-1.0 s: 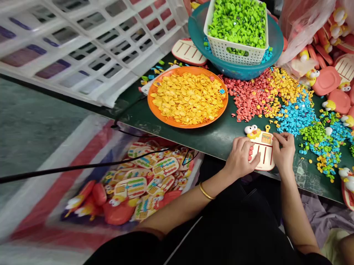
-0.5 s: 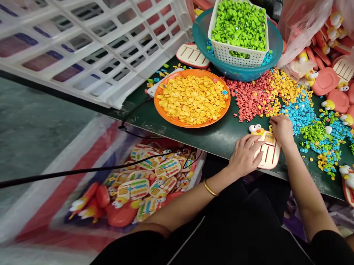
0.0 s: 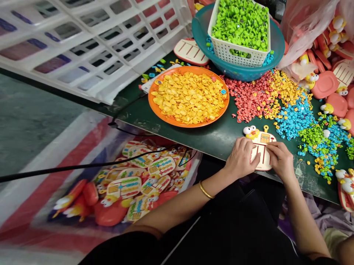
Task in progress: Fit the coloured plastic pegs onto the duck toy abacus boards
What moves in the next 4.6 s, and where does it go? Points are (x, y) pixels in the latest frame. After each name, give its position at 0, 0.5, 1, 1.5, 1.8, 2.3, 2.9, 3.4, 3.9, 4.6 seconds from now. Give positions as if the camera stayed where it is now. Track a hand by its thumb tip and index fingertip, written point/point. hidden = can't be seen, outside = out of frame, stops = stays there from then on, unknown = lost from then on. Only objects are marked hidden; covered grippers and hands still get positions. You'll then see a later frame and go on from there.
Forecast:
left hand: (260, 153)/(256, 148) (261, 156)/(265, 150) (265, 160)/(262, 150) (264, 158)/(263, 147) (264, 158)/(259, 153) (265, 159)/(264, 147) (264, 158)/(261, 150) (265, 158)/(265, 145) (264, 156)/(273, 142) (268, 166)/(267, 157)
right hand: (270, 148)/(263, 146) (277, 138)/(273, 135) (273, 127)/(273, 126) (273, 137)/(272, 137) (267, 140)/(261, 140) (273, 136)/(271, 138) (270, 146)/(263, 145) (275, 136)/(272, 135) (283, 133)/(282, 131) (276, 146)/(271, 141)

